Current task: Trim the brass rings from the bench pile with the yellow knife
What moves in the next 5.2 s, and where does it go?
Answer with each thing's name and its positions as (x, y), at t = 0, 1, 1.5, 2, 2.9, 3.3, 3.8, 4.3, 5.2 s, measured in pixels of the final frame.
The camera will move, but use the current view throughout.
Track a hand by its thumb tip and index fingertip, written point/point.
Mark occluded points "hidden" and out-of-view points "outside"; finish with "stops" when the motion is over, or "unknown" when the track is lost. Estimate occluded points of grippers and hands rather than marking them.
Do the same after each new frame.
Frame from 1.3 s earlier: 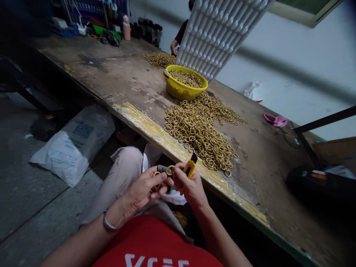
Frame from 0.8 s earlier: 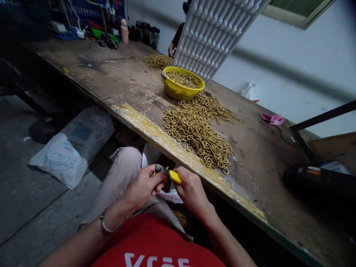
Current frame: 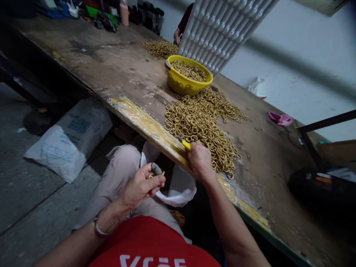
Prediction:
yellow utility knife: (186, 145) (182, 177) (176, 177) (194, 148) (175, 182) (180, 165) (182, 139) (187, 171) (176, 174)
handful of brass rings: (151, 178) (151, 181) (155, 181) (150, 190) (151, 195) (153, 183) (147, 185) (152, 190) (150, 185)
brass ring: hidden hidden hidden hidden (167, 177) (165, 182) (159, 174) hidden hidden
brass ring: hidden hidden hidden hidden hidden hidden hidden (168, 171) (164, 181)
left hand: (166, 176)/(159, 177) (166, 181)/(161, 186) (167, 184)/(161, 191) (165, 175)/(162, 174) (167, 180)/(165, 184) (165, 190)/(159, 194) (158, 169)/(157, 177) (164, 176)/(164, 175) (166, 191)/(159, 193)
right hand: (192, 150)/(190, 150) (171, 180)/(176, 188) (186, 177)/(182, 176) (193, 153)/(194, 157) (177, 184)/(171, 183) (190, 170)/(185, 169) (186, 144)/(184, 143) (171, 174)/(171, 175) (189, 178)/(184, 177)

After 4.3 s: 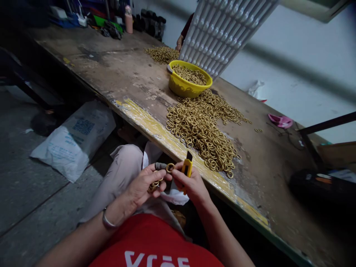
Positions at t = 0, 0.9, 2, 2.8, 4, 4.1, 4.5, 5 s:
yellow utility knife: (187, 168) (178, 172) (186, 166) (174, 177) (184, 167) (183, 167) (175, 176) (191, 148)
handful of brass rings: (155, 185) (153, 179) (154, 185) (154, 176) (153, 182) (154, 183) (155, 175) hidden
brass ring: (170, 168) (166, 176) hidden hidden hidden hidden hidden hidden
left hand: (166, 172)/(166, 171) (168, 184)/(162, 187) (166, 172)/(163, 174) (167, 174)/(164, 179) (166, 170)/(166, 174) (168, 173)/(168, 175) (170, 174)/(167, 177) (171, 184)/(171, 176)
right hand: (173, 170)/(173, 172) (190, 176)/(185, 175) (175, 170)/(172, 172) (177, 180)/(171, 177) (173, 168)/(172, 173) (173, 169)/(171, 174) (180, 179)/(172, 176) (193, 152)/(191, 151)

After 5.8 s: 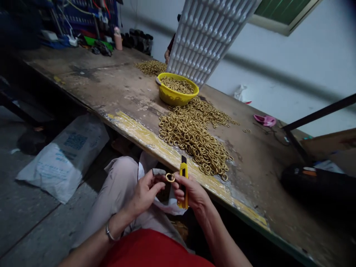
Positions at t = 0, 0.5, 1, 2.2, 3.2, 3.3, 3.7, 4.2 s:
yellow utility knife: (184, 176) (185, 185) (192, 191) (209, 167) (205, 185) (203, 187) (184, 196) (211, 174)
brass ring: (170, 177) (174, 189) (181, 202) (170, 216) hidden hidden hidden hidden
brass ring: hidden hidden hidden hidden (190, 184) (188, 186) (182, 188) (179, 189)
left hand: (164, 183)/(165, 178) (169, 194)/(171, 188) (180, 205)/(178, 209) (175, 222)/(167, 221) (192, 188)/(190, 190) (191, 190)/(189, 192) (183, 192)/(177, 195) (178, 192)/(175, 197)
right hand: (175, 174)/(175, 180) (176, 187)/(176, 193) (183, 194)/(185, 206) (210, 170)/(209, 170) (194, 184)/(193, 187) (192, 185)/(191, 189) (189, 201)/(183, 198) (212, 178)/(209, 177)

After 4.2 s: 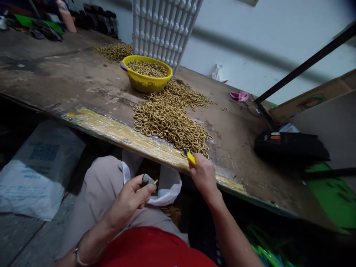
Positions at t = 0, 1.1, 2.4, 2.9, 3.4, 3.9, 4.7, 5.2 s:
yellow utility knife: (191, 158) (174, 168) (183, 153) (161, 176) (168, 182) (164, 183) (182, 165) (190, 153)
handful of brass rings: hidden (141, 195) (137, 190) (135, 200) (133, 210) (135, 210) (135, 201) (136, 185)
brass ring: hidden (156, 173) (148, 176) hidden hidden hidden hidden hidden
brass ring: hidden hidden hidden (148, 180) (150, 186) (151, 190) (150, 194) (147, 178)
left hand: (154, 186)/(153, 191) (154, 176)/(157, 176) (148, 176)/(148, 176) (150, 181)/(148, 185) (148, 189)/(148, 192) (149, 187)/(153, 194) (148, 195)/(144, 205) (148, 178)/(148, 178)
right hand: (192, 162)/(189, 161) (162, 169)/(160, 174) (185, 156)/(185, 160) (151, 180)/(157, 187) (154, 185)/(154, 190) (153, 185)/(154, 189) (187, 169)/(181, 167) (190, 155)/(192, 160)

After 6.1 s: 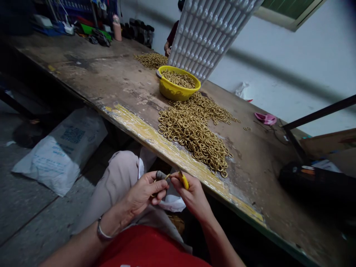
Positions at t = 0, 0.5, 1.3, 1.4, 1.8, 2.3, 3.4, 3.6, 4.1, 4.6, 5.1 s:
yellow utility knife: (184, 180) (175, 185) (176, 142) (179, 141) (179, 157) (171, 177) (172, 155) (174, 166) (175, 183) (184, 161) (172, 138)
handful of brass rings: (153, 194) (153, 180) (152, 177) (150, 177) (150, 177) (150, 175) (145, 173) (149, 184) (154, 190) (155, 193) (148, 185)
brass ring: (168, 177) (169, 175) (160, 169) hidden hidden hidden hidden hidden hidden hidden hidden
brass ring: hidden hidden hidden hidden (162, 162) (164, 169) hidden hidden hidden hidden hidden
brass ring: hidden hidden hidden hidden hidden hidden (161, 156) (162, 168) (167, 175) (169, 190) hidden
left hand: (169, 181)/(166, 185) (171, 180)/(164, 185) (162, 167)/(161, 172) (161, 164)/(160, 172) (162, 163)/(162, 167) (166, 174)/(161, 179) (156, 160)/(154, 163) (162, 168)/(160, 171) (170, 181)/(167, 184) (168, 194)/(164, 194) (161, 169)/(155, 177)
right hand: (172, 180)/(170, 184) (180, 188)/(172, 188) (184, 143)/(181, 145) (182, 143)/(181, 145) (167, 157)/(168, 167) (175, 179)/(169, 178) (165, 157)/(169, 162) (163, 170)/(167, 176) (179, 186)/(172, 183) (190, 168)/(185, 167) (178, 143)/(176, 144)

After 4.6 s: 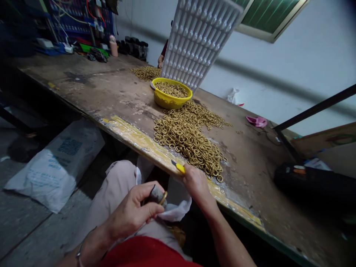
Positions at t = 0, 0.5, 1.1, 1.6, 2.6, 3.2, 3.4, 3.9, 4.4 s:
yellow utility knife: (180, 168) (167, 146) (178, 177) (170, 192) (174, 150) (184, 167) (185, 172) (186, 180) (180, 186)
handful of brass rings: (150, 202) (144, 194) (147, 200) (151, 201) hidden hidden hidden hidden hidden
brass ring: hidden hidden hidden hidden hidden (168, 169) (170, 173) (170, 182) (165, 189)
left hand: (163, 201)/(159, 202) (156, 177)/(151, 186) (158, 184)/(159, 186) (164, 189)/(162, 193) (159, 182)/(157, 188) (162, 196)/(158, 199) (159, 197)/(158, 198) (162, 184)/(161, 191) (167, 193)/(165, 194)
right hand: (186, 174)/(182, 174) (174, 151)/(172, 151) (166, 179)/(167, 187) (173, 194)/(167, 192) (182, 152)/(180, 154) (172, 167)/(174, 174) (174, 171)/(177, 179) (174, 181)/(176, 189) (170, 187)/(170, 194)

